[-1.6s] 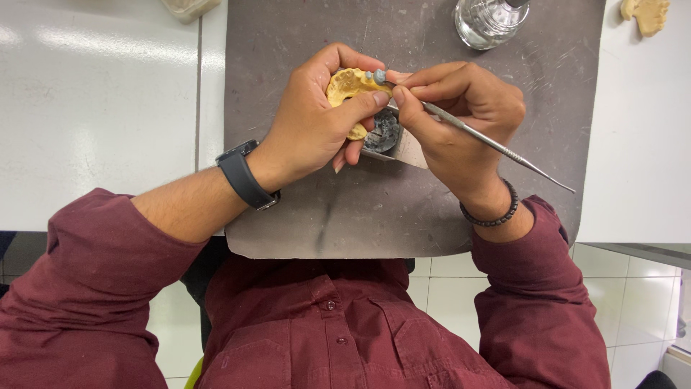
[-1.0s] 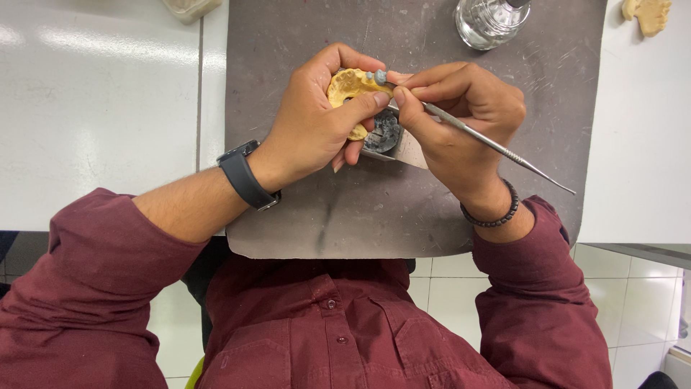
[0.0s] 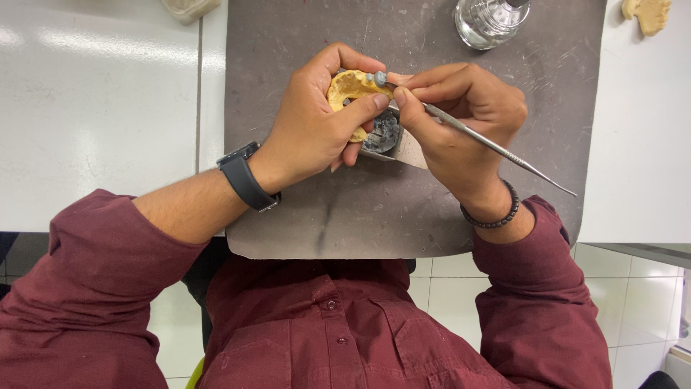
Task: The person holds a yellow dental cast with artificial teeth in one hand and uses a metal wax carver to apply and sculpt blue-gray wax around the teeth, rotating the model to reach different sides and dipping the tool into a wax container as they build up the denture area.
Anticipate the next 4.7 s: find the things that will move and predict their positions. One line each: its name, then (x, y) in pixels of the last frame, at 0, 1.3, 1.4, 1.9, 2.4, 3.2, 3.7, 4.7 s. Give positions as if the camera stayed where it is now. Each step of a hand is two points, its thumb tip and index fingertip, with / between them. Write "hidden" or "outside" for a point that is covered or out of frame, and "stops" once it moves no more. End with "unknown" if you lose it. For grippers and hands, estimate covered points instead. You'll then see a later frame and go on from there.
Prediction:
metal wax carver: (479, 137) (497, 125) (497, 126) (490, 130) (517, 117) (494, 138) (495, 116) (479, 150)
left hand: (383, 98)/(380, 77) (387, 102)/(384, 77) (388, 101)/(384, 77) (385, 101)/(379, 78) (393, 101)/(386, 71) (393, 106)/(389, 69) (388, 99)/(398, 58) (387, 103)/(398, 53)
right hand: (401, 88)/(421, 95) (417, 80)/(436, 91) (416, 83)/(437, 95) (407, 86)/(430, 100) (487, 58)/(471, 49) (515, 122)/(443, 66) (433, 69)/(441, 59) (415, 96)/(436, 97)

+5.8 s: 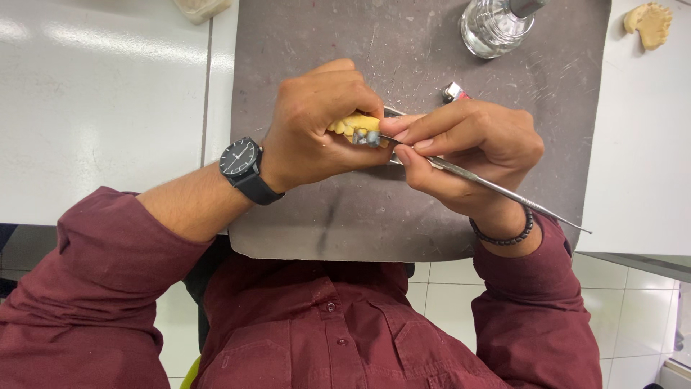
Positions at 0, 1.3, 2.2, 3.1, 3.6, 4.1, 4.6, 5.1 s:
metal wax carver: (485, 183) (483, 183) (483, 184) (483, 183) (486, 185) (492, 189) (476, 194) (483, 189)

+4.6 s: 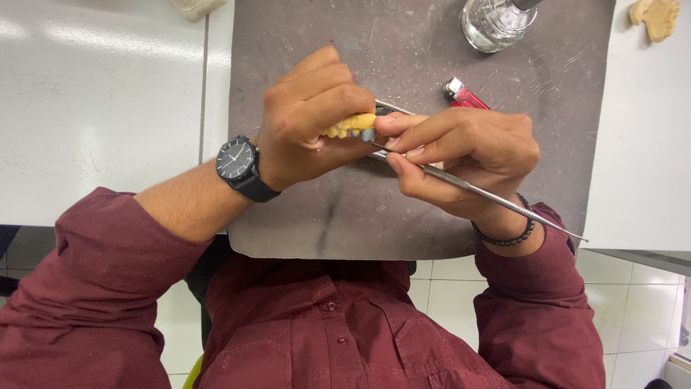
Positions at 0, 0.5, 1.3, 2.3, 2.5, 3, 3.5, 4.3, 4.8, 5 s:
yellow dental cast with blue-gray wax teeth: (351, 126) (359, 125) (357, 126) (356, 126) (356, 127) (356, 128) (361, 114) stops
metal wax carver: (478, 191) (485, 186) (484, 186) (483, 188) (487, 191) (482, 192) (488, 176) stops
right hand: (391, 149)/(419, 157) (401, 139)/(427, 148) (405, 141)/(428, 148) (398, 146)/(423, 153) (394, 142)/(419, 149) (392, 144)/(421, 154) (404, 127)/(431, 131) (400, 127)/(426, 131) (398, 128)/(424, 132) (394, 126)/(420, 134)

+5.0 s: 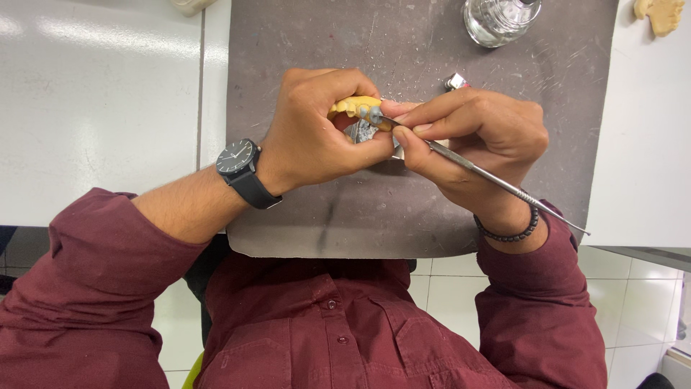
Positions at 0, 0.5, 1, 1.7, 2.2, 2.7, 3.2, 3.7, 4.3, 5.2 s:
yellow dental cast with blue-gray wax teeth: (357, 109) (358, 110) (357, 109) (357, 110) (357, 111) (356, 112) (355, 111) (356, 111) (367, 132) (359, 123)
metal wax carver: (485, 174) (485, 172) (484, 174) (484, 173) (486, 175) (486, 175) (486, 177) (484, 178) (541, 143) (454, 219)
left hand: (394, 131)/(375, 111) (393, 131)/(373, 112) (393, 131)/(371, 111) (388, 130)/(372, 112) (386, 130)/(369, 113) (388, 132)/(369, 112) (389, 134)/(370, 115) (389, 135)/(369, 114) (398, 127)/(385, 115) (394, 117)/(383, 101)
right hand: (395, 123)/(421, 131) (399, 123)/(427, 129) (398, 126)/(423, 134) (397, 124)/(425, 130) (394, 124)/(422, 130) (395, 127)/(423, 134) (393, 127)/(419, 131) (396, 133)/(422, 137) (475, 75)/(498, 72) (422, 155)/(385, 145)

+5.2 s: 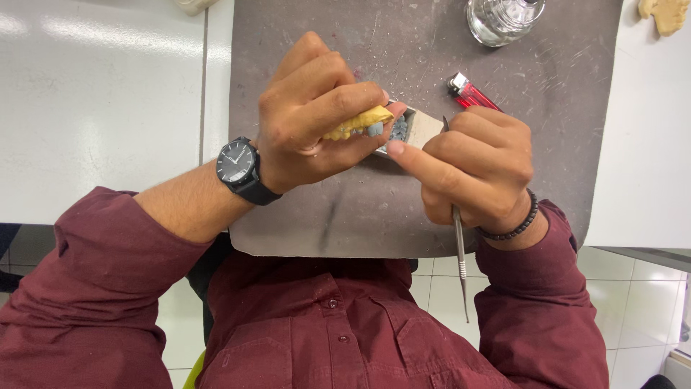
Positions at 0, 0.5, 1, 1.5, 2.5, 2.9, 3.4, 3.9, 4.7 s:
yellow dental cast with blue-gray wax teeth: (362, 122) (384, 54) (380, 78) (387, 87) (385, 85) (387, 85) (388, 86) (388, 87) (389, 95)
metal wax carver: (457, 219) (540, 162) (499, 133) (488, 157) (473, 175) (481, 172) (482, 171) (479, 174) (486, 167)
left hand: (397, 117)/(386, 100) (378, 97)/(375, 10) (397, 108)/(354, 45) (398, 126)/(380, 65) (397, 124)/(388, 63) (400, 128)/(392, 67) (398, 126)/(390, 64) (399, 127)/(390, 59) (403, 130)/(391, 58)
right hand: (424, 155)/(387, 145) (510, 82)/(464, 67) (433, 97)/(446, 91) (424, 111)/(449, 116) (404, 118)/(429, 124) (412, 119)/(440, 125) (408, 115)/(437, 120) (407, 121)/(437, 126) (421, 110)/(446, 114)

